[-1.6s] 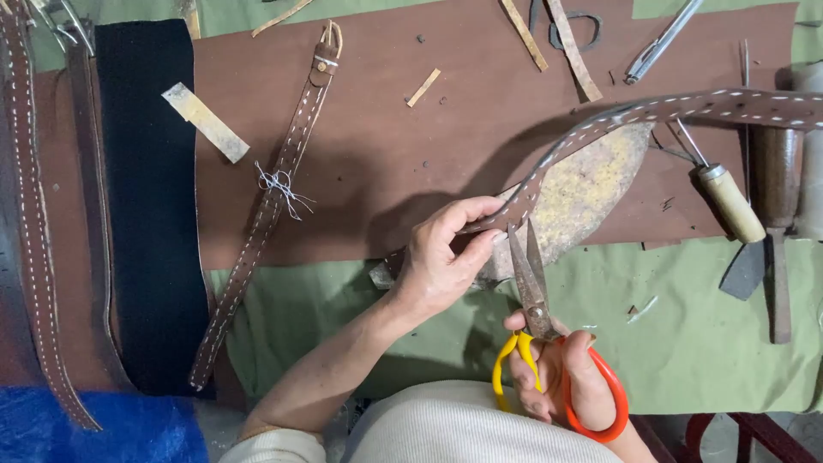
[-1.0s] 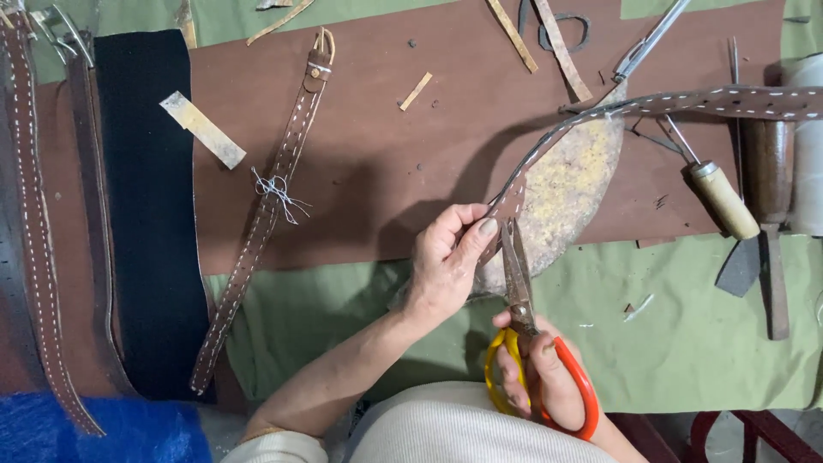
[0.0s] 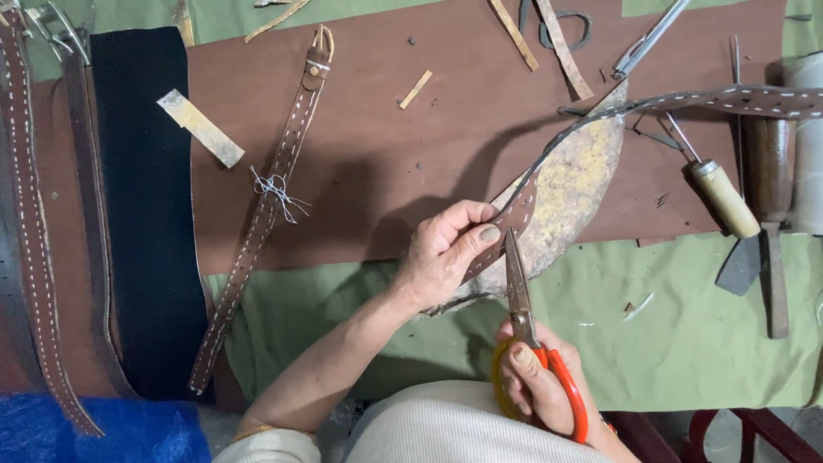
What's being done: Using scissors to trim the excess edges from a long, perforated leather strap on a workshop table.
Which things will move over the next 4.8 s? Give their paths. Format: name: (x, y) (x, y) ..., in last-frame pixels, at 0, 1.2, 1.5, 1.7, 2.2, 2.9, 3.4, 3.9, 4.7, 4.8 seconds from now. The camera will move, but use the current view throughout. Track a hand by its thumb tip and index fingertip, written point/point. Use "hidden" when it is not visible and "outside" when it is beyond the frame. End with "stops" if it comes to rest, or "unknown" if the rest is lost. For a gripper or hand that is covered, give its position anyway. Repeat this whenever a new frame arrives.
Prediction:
long perforated brown leather strap: (594, 116) (614, 157) (617, 150) (618, 147) (606, 157) (601, 169) (605, 171) (609, 158) (608, 186) (607, 186)
scissors with orange and yellow handles: (523, 329) (528, 339) (531, 329) (540, 324) (534, 326) (530, 325) (533, 330) (531, 329) (526, 335) (526, 338)
left hand: (494, 231)/(498, 221) (490, 238)/(488, 234) (466, 219)/(479, 206) (519, 330)/(505, 317) (485, 227)/(498, 247) (485, 235)/(507, 259) (475, 240)/(482, 244) (479, 238)/(485, 250) (476, 230)/(502, 226) (476, 230)/(496, 232)
right hand: (513, 345)/(499, 339) (512, 356)/(506, 358) (517, 347)/(510, 351) (530, 346)/(515, 342) (525, 346)/(508, 339) (523, 346)/(499, 339) (546, 360)/(506, 349) (543, 355)/(504, 348) (521, 364)/(505, 367) (519, 366)/(507, 368)

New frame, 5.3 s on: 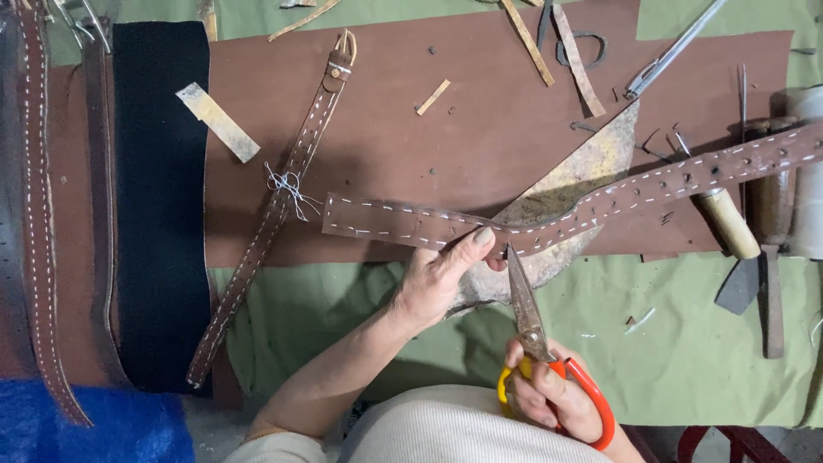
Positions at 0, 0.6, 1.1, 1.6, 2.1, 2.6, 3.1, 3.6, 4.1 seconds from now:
long perforated brown leather strap: (607, 201) (605, 220) (611, 231) (603, 220) (643, 201) (659, 203) (649, 186) (640, 184) (642, 195)
scissors with orange and yellow handles: (534, 341) (538, 342) (532, 350) (550, 337) (596, 318) (600, 298) (591, 292) (587, 290) (596, 286)
left hand: (487, 235)/(497, 252) (487, 243)/(494, 249) (490, 242)/(492, 259) (483, 224)/(490, 246) (512, 237)/(528, 247) (529, 253)/(550, 262) (518, 273)/(531, 278) (515, 270)/(521, 273) (517, 269)/(524, 274)
right hand: (540, 367)/(509, 365) (551, 372)/(514, 365) (534, 383)/(512, 382) (591, 384)/(517, 348) (560, 342)/(605, 297) (571, 324)/(620, 276) (570, 307)/(607, 267) (579, 297)/(595, 268) (618, 302)/(603, 281)

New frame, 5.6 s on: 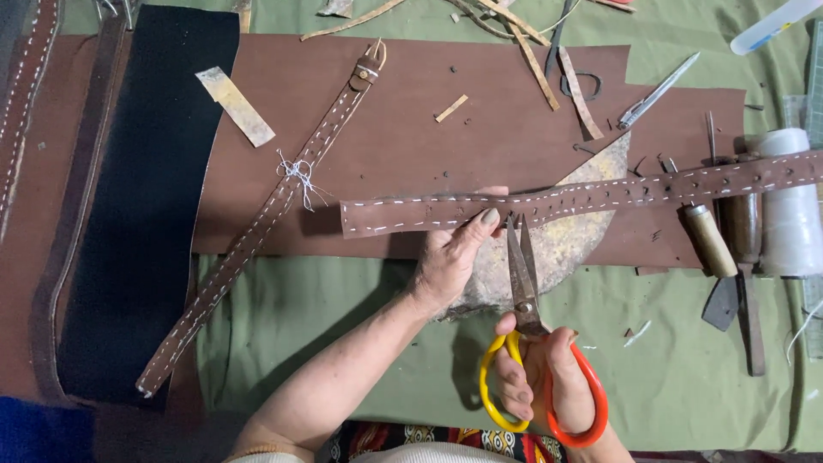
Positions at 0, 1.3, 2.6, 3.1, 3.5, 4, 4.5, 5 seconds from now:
long perforated brown leather strap: (604, 195) (610, 184) (623, 215) (615, 215) (619, 222) (614, 223) (611, 218) (616, 189)
scissors with orange and yellow handles: (529, 315) (527, 312) (549, 335) (552, 331) (549, 338) (545, 330) (562, 343) (565, 335)
left hand: (491, 214)/(504, 197) (501, 227)/(507, 239) (515, 232)/(520, 248) (514, 232)/(521, 243) (519, 240)/(523, 253) (511, 232)/(517, 241) (509, 237)/(519, 243) (511, 243)/(518, 246)
right hand: (565, 329)/(497, 332) (546, 333)/(501, 331) (540, 359)/(523, 356) (569, 355)/(522, 346) (550, 359)/(526, 358) (558, 356)/(515, 340) (546, 367)/(561, 332) (539, 338)/(563, 315)

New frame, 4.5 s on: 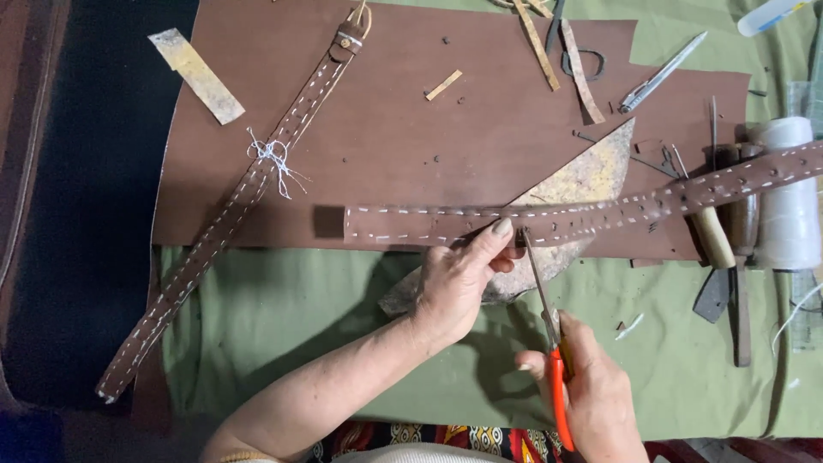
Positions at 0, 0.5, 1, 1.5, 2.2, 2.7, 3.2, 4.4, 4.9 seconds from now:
long perforated brown leather strap: (615, 212) (622, 180) (620, 196) (628, 207) (616, 213) (634, 215) (613, 205) (612, 192) (615, 194)
scissors with orange and yellow handles: (554, 337) (558, 330) (569, 337) (754, 283) hidden hidden (622, 339) (542, 340) (533, 340)
left hand: (505, 230)/(515, 236) (507, 237)/(514, 239) (485, 211)/(489, 225) (492, 213)/(484, 218) (456, 219)/(474, 234) (495, 231)/(504, 247) (498, 241)/(501, 248) (503, 250)/(500, 244) (502, 247)/(502, 247)
right hand: (537, 361)/(553, 326) (531, 332)/(556, 309) (609, 380)/(531, 338) (730, 272)/(722, 264) unknown

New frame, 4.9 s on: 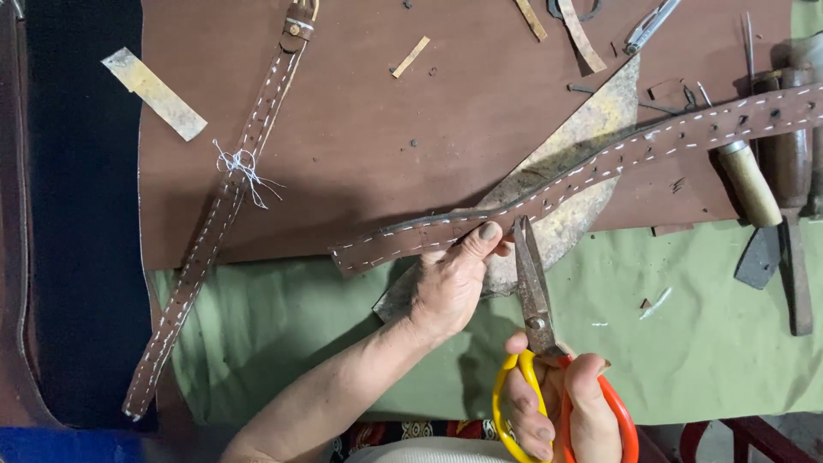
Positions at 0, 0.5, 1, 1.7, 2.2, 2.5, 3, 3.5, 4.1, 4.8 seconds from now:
long perforated brown leather strap: (617, 157) (618, 174) (619, 173) (613, 214) (616, 222) (615, 222) (622, 222) (636, 204) (654, 179) (717, 87)
scissors with orange and yellow handles: (540, 329) (540, 331) (533, 331) (554, 339) (560, 347) (568, 346) (602, 356) (589, 368) (653, 244) (761, 161)
left hand: (494, 232)/(493, 233) (490, 229)/(502, 239) (494, 230)/(502, 236) (502, 224)/(511, 253) (499, 234)/(515, 232) (502, 221)/(511, 243) (503, 228)/(517, 245) (508, 239)/(519, 244) (524, 275)/(529, 288) (558, 233)/(560, 216)
right hand: (600, 355)/(509, 347) (593, 352)/(509, 347) (574, 352)/(505, 345) (606, 351)/(524, 356) (616, 368)/(532, 375) (620, 376)/(541, 366) (575, 398)/(593, 325) (563, 395)/(568, 345) (612, 259)/(613, 237) (697, 181)/(707, 156)

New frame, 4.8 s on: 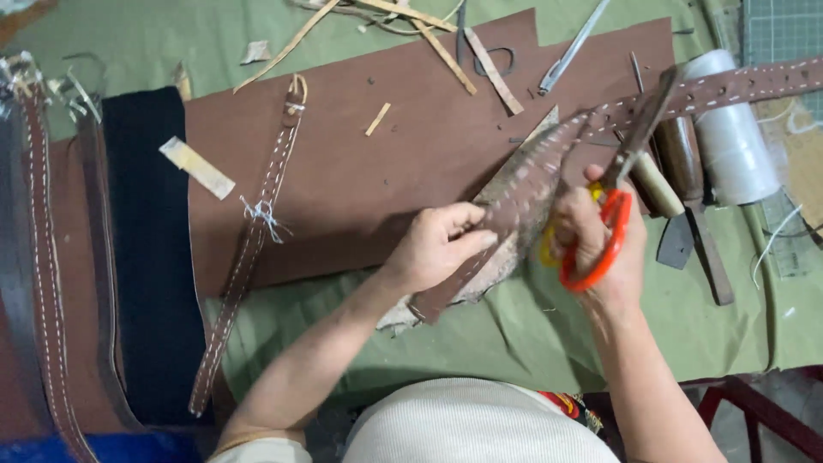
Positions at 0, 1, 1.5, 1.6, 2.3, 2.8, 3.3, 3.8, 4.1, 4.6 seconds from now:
long perforated brown leather strap: (585, 125) (583, 117) (574, 66) (573, 64) (573, 63) (571, 69) (575, 73) (574, 79) (579, 100) (577, 79)
scissors with orange and yellow handles: (615, 176) (546, 275) (538, 278) (536, 278) (525, 277) (523, 286) (533, 289) (528, 293) (532, 299) (546, 292)
left hand: (494, 241)/(495, 228) (515, 187)/(517, 174) (506, 193)/(501, 182) (503, 193)/(498, 192) (495, 179)/(493, 192) (492, 189)/(487, 199) (494, 187)/(495, 202) (493, 192)/(490, 200) (486, 192)/(465, 216) (496, 208)/(501, 209)
right hand: (573, 195)/(584, 175) (592, 291)/(516, 290) (572, 294)/(512, 291) (569, 296)/(509, 291) (549, 294)/(499, 297) (512, 303)/(504, 314) (531, 310)/(505, 306) (517, 313)/(507, 316) (515, 318)/(516, 310) (548, 320)/(519, 313)

